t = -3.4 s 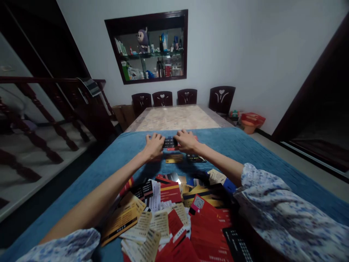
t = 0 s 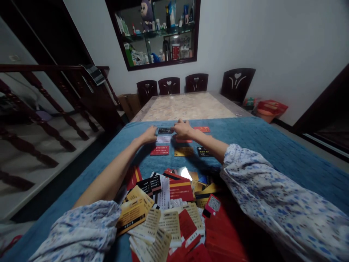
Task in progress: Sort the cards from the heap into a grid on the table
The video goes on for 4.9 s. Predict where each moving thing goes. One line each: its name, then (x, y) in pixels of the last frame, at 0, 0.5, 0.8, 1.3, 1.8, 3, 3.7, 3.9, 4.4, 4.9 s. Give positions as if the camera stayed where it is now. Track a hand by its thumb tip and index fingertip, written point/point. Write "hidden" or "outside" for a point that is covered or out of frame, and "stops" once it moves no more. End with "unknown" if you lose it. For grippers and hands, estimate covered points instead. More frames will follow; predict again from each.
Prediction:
pale lavender card: (164, 191) (164, 191) (164, 191) (164, 191) (170, 183) (167, 177) (172, 176) (172, 176) (175, 174) (176, 164)
right hand: (174, 137)/(172, 134) (179, 149)/(176, 146) (183, 155)/(180, 152) (172, 179)/(168, 172) (175, 178)/(172, 171) (171, 184)/(173, 168) (179, 182)/(176, 171) (180, 181)/(179, 173) (183, 173)/(180, 172) (184, 162)/(183, 165)

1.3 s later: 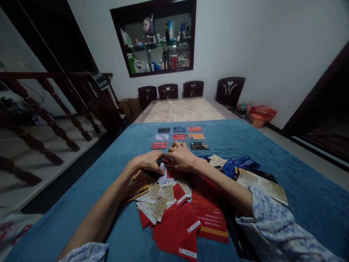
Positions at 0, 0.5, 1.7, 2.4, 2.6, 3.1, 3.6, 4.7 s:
pale lavender card: (162, 173) (168, 168) (166, 163) (169, 162) (169, 162) (171, 160) (172, 153) (170, 148)
left hand: (164, 173)/(165, 162) (170, 168)/(166, 159) (164, 155)/(163, 159) (167, 168)/(170, 160) (167, 167)/(169, 162) (167, 162)/(169, 161) (168, 154)/(168, 158) (162, 149)/(168, 145)
right hand: (169, 165)/(166, 160) (171, 164)/(169, 160) (168, 169)/(170, 158) (174, 167)/(172, 160) (175, 166)/(175, 162) (178, 160)/(176, 161) (179, 152)/(178, 156) (179, 148)/(173, 143)

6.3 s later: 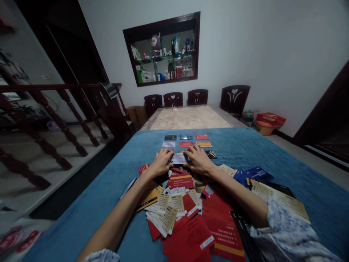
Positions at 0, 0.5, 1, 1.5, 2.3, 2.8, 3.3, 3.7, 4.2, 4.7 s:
pale lavender card: (179, 158) (173, 151) (168, 143) stops
left hand: (171, 165)/(176, 155) (166, 157)/(170, 150) (162, 149)/(165, 145) (161, 147)/(165, 145) (161, 148)/(165, 147) (161, 149)/(165, 147) (161, 148)/(165, 145) (162, 146)/(165, 141) (172, 157)/(174, 154) (178, 181)/(180, 170)
right hand: (184, 165)/(183, 154) (181, 158)/(180, 151) (176, 148)/(175, 144) (174, 148)/(174, 145) (174, 148)/(174, 144) (175, 147)/(173, 144) (174, 147)/(174, 144) (179, 147)/(176, 144) (184, 157)/(183, 159) (186, 176)/(185, 172)

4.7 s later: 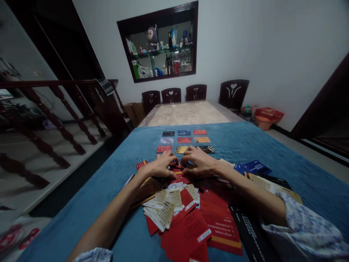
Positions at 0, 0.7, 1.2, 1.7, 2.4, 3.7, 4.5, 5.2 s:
red card with gold stripe: (179, 175) (178, 175) (180, 171) (183, 166) (183, 157) (181, 156) (181, 156) (180, 153)
left hand: (175, 177)/(177, 166) (174, 171)/(177, 168) (180, 178)/(180, 168) (179, 168)/(182, 170) (174, 157)/(179, 158) (173, 155)/(175, 152) (172, 160)/(178, 153) (172, 158)/(176, 150)
right hand: (184, 172)/(182, 168) (186, 179)/(183, 169) (189, 175)/(185, 170) (189, 169)/(185, 166) (192, 159)/(191, 162) (189, 155)/(186, 157) (188, 158)/(183, 151) (190, 155)/(183, 148)

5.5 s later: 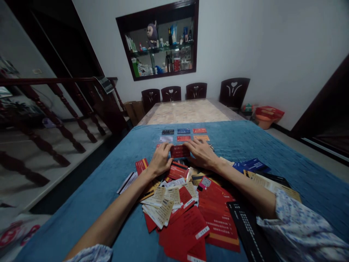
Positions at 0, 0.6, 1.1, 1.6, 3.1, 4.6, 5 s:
red card with gold stripe: (179, 151) (178, 152) (173, 152) (164, 145) (162, 146) stops
left hand: (171, 158)/(175, 147) (170, 158)/(175, 147) (166, 157)/(170, 148) (158, 152)/(162, 145) (157, 152)/(160, 149) (156, 155)/(161, 149) (151, 162)/(158, 155)
right hand: (189, 155)/(183, 146) (186, 158)/(183, 146) (181, 158)/(181, 151) (172, 151)/(173, 148) (170, 151)/(170, 148) (169, 153)/(166, 149) (159, 167)/(155, 166)

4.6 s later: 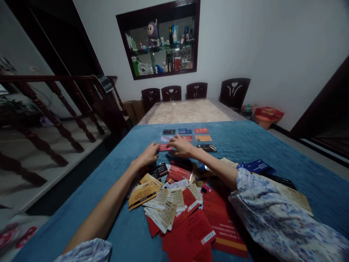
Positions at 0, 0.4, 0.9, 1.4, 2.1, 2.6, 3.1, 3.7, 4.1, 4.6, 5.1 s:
gold card with black stripe: (143, 194) (143, 194) (142, 190) (150, 186) (166, 180) (168, 177) (168, 176) (170, 177) (169, 172) (167, 167) (167, 165)
left hand: (157, 155)/(162, 149) (152, 163)/(159, 156) (143, 177)/(150, 175) (145, 197)/(152, 185) (162, 186)/(168, 183) (161, 182)/(167, 180) (163, 181)/(162, 183) (163, 182)/(165, 186) (158, 174)/(163, 173) (158, 173)/(165, 166) (160, 171)/(165, 163)
right hand: (170, 153)/(167, 149) (161, 167)/(157, 167) (153, 199)/(150, 194) (162, 190)/(162, 188) (174, 186)/(174, 179) (179, 180)/(178, 177) (182, 180)/(178, 177) (182, 180)/(179, 177) (181, 167)/(174, 167) (181, 166)/(171, 160) (177, 165)/(168, 159)

